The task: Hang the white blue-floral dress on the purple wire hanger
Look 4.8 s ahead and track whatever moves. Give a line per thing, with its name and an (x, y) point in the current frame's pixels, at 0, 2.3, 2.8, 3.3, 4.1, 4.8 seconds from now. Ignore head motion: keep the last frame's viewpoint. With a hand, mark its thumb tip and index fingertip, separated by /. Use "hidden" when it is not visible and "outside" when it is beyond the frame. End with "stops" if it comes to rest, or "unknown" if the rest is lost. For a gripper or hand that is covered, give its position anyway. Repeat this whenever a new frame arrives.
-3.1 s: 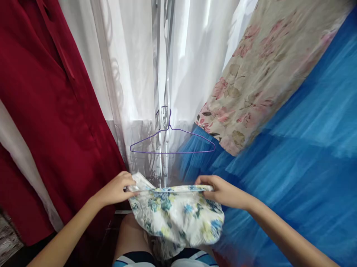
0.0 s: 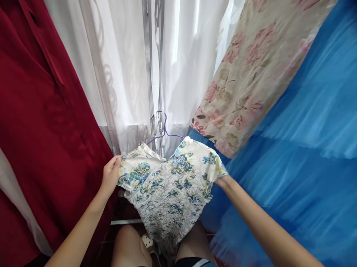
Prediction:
white blue-floral dress: (170, 189) (149, 206) (149, 197) (149, 200) (153, 186) (153, 183)
purple wire hanger: (166, 142) hidden hidden (154, 147) stops
right hand: (207, 153)/(194, 157) (177, 229)/(173, 235) (160, 210)/(164, 204) (164, 211)/(165, 220) (162, 222)/(167, 231) (159, 153)/(164, 158)

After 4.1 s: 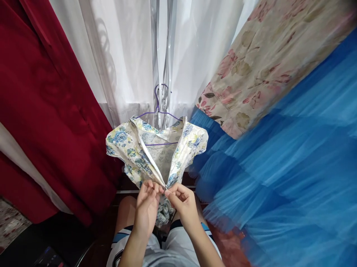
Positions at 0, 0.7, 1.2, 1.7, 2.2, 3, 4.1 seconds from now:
white blue-floral dress: (157, 162) (157, 159) (161, 168) (155, 161) (168, 182) (189, 204) (164, 171)
left hand: (157, 193)/(153, 189) (166, 193)/(166, 197) (156, 138)/(156, 127) (109, 118)/(111, 118) (157, 161)/(159, 163) (170, 201)/(164, 201) (119, 151)/(121, 151)
right hand: (166, 193)/(170, 200) (165, 129)/(170, 135) (167, 130)/(170, 136) (161, 154)/(165, 158) (170, 169)/(172, 177) (209, 196)/(204, 196) (183, 129)/(180, 130)

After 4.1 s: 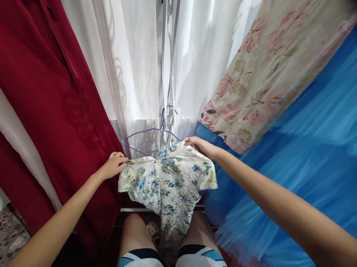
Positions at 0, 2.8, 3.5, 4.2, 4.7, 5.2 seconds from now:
white blue-floral dress: (170, 185) (167, 180) (169, 186) (168, 188) (178, 178) (171, 180)
purple wire hanger: (160, 139) (172, 139) stops
left hand: (127, 165)/(128, 165) (154, 202)/(149, 196) (158, 214)/(153, 202) (151, 214)/(141, 202) (181, 205)/(181, 206) (177, 210)/(177, 213)
right hand: (187, 145)/(184, 146) (202, 163)/(204, 135) (174, 198)/(176, 210) (181, 197)/(186, 211) (185, 201)/(187, 212) (184, 173)/(183, 181)

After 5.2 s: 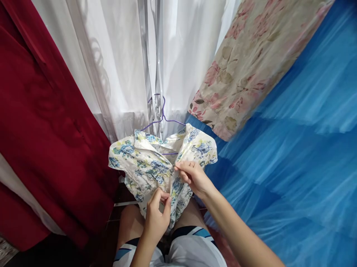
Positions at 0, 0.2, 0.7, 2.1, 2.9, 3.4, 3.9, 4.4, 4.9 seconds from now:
white blue-floral dress: (163, 171) (164, 170) (163, 164) (175, 169) (183, 162) (179, 174) (199, 177) (197, 218) (172, 187)
left hand: (169, 199)/(169, 202) (169, 198)/(168, 199) (172, 191)/(172, 191) (132, 153)/(134, 153) (180, 179)/(182, 186) (164, 177)/(166, 184) (194, 198)/(198, 196) (159, 185)/(160, 180) (138, 180)/(137, 181)
right hand: (175, 162)/(175, 171) (166, 146)/(167, 154) (170, 132)/(170, 138) (185, 165)/(186, 172) (191, 145)/(201, 129) (200, 154)/(201, 153) (192, 167)/(183, 170) (193, 217)/(190, 215) (198, 149)/(190, 143)

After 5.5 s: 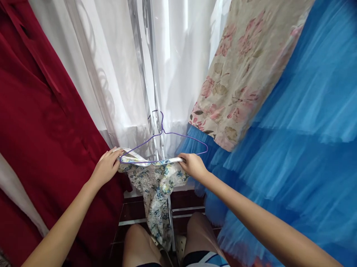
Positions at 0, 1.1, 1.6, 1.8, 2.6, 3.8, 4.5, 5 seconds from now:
white blue-floral dress: (156, 189) (167, 189) (180, 190) (173, 188) (166, 188) hidden hidden (153, 201)
purple wire hanger: (163, 143) (163, 142) (162, 143) (165, 141) (162, 141) hidden hidden (142, 150)
left hand: (119, 160)/(125, 153) (129, 149)/(126, 146) (124, 154)/(126, 152) (125, 158)/(126, 156) (113, 167)/(121, 162) unknown
right hand: (179, 161)/(178, 161) (200, 154)/(195, 149) (212, 163)/(202, 161) (221, 156)/(209, 154) (209, 145)/(194, 152) unknown

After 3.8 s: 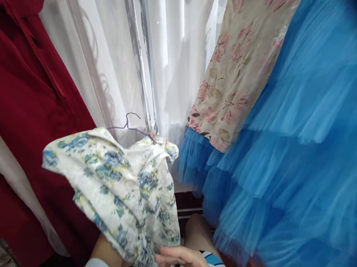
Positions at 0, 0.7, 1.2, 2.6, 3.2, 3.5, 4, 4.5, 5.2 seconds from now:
white blue-floral dress: hidden hidden (147, 198) (151, 188) (159, 188) (170, 202) (168, 241) (184, 223) (155, 194)

